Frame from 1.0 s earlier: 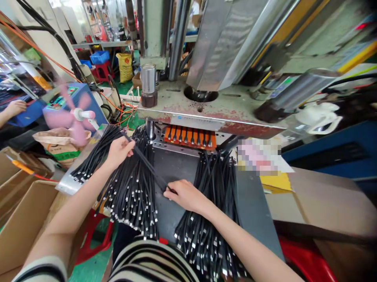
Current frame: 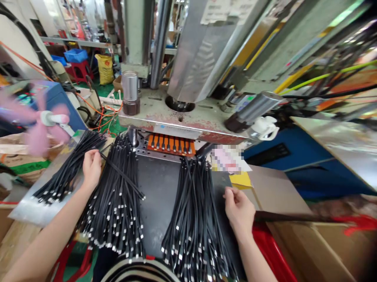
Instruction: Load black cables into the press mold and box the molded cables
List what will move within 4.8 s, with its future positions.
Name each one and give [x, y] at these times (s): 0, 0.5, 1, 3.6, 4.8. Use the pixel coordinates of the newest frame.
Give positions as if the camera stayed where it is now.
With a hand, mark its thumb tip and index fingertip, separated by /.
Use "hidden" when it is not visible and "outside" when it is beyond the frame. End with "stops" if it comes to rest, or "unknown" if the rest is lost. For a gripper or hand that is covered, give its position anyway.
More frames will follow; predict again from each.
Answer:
bunch of molded black cables: [171, 144] [171, 144] [171, 144] [172, 147] [105, 168]
pair of black cables: [121, 173] [120, 173] [120, 173] [136, 183] [136, 183]
left hand: [100, 153]/[99, 151] [97, 153]/[96, 152] [99, 154]/[99, 155] [162, 131]/[157, 131] [104, 164]/[108, 151]
right hand: [227, 187]/[225, 189] [210, 180]/[207, 182] [219, 182]/[216, 183] [182, 132]/[182, 134] [194, 187]/[191, 181]

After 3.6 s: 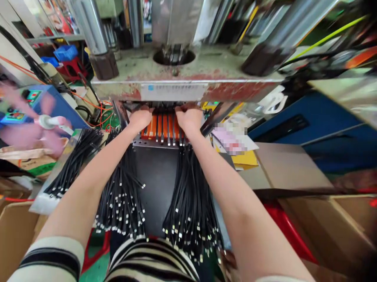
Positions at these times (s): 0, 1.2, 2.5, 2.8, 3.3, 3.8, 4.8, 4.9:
bunch of molded black cables: [166, 125] [68, 149] hidden hidden hidden hidden hidden hidden
pair of black cables: [126, 172] [126, 172] [147, 128] [142, 137] [147, 122] [147, 131] hidden hidden
left hand: [153, 109]/[148, 111] [72, 147]/[82, 134] [146, 141]/[150, 137] [148, 149]/[152, 133] [151, 143]/[152, 127] unknown
right hand: [177, 107]/[177, 111] [195, 169]/[192, 163] [150, 121]/[148, 123] [150, 121]/[147, 120] [150, 114]/[150, 114] [155, 123]/[160, 123] [161, 153]/[155, 155] [160, 152]/[154, 156]

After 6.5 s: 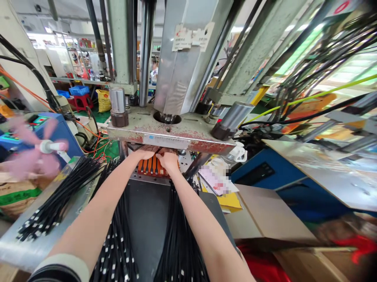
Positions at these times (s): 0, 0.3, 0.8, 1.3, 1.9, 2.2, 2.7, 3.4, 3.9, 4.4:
pair of black cables: hidden hidden hidden [176, 181] [177, 158] [169, 157] [167, 158] [167, 166] [164, 161] [164, 161]
left hand: [158, 147]/[159, 148] [138, 170]/[136, 167] [134, 173]/[134, 176] [188, 166]/[185, 169] [192, 148]/[192, 147] [166, 170]/[168, 165] [167, 171]/[169, 161] [164, 168]/[165, 159] [113, 166]/[112, 169] [152, 173]/[152, 175]
right hand: [158, 154]/[158, 155] [184, 186]/[188, 190] [186, 194]/[186, 199] [179, 181]/[175, 184] [163, 166]/[164, 170] [163, 156]/[163, 161] [169, 155]/[167, 154] [178, 169]/[179, 171] [183, 186]/[184, 189] [165, 188]/[158, 188]

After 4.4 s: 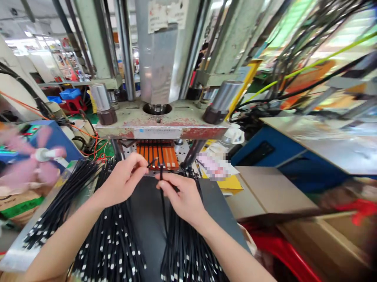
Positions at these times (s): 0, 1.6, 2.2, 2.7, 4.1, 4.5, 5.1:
pair of black cables: [160, 180] [174, 160] [169, 159] [170, 155] hidden hidden hidden
left hand: [145, 168]/[145, 169] [174, 182]/[176, 163] [175, 142]/[173, 140] [160, 151]/[163, 144] unknown
right hand: [161, 181]/[154, 182] [173, 150]/[169, 152] [173, 156]/[172, 153] [190, 168]/[187, 165] unknown

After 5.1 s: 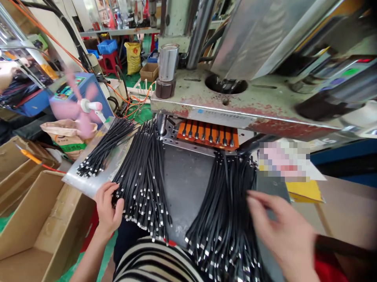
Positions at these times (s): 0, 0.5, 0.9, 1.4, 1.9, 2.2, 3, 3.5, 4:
pair of black cables: hidden hidden hidden hidden hidden hidden [220, 150] [172, 167] [150, 165]
left hand: [121, 196]/[121, 186] [143, 172]/[145, 167] [136, 176]/[141, 174] [130, 178]/[132, 174] [140, 135]/[135, 137] [141, 136]/[137, 141] [248, 132]/[230, 105] [163, 122]/[157, 126] [131, 137]/[127, 136]

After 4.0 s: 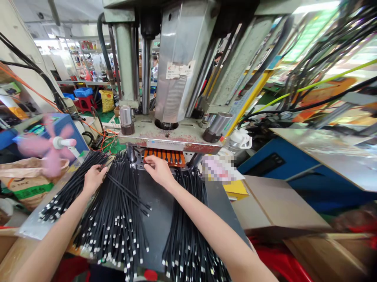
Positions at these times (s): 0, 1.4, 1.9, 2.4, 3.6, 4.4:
bunch of molded black cables: [166, 157] hidden [164, 158] [168, 166] hidden [95, 183]
pair of black cables: [125, 190] hidden [143, 199] [143, 199] [143, 199] [132, 202]

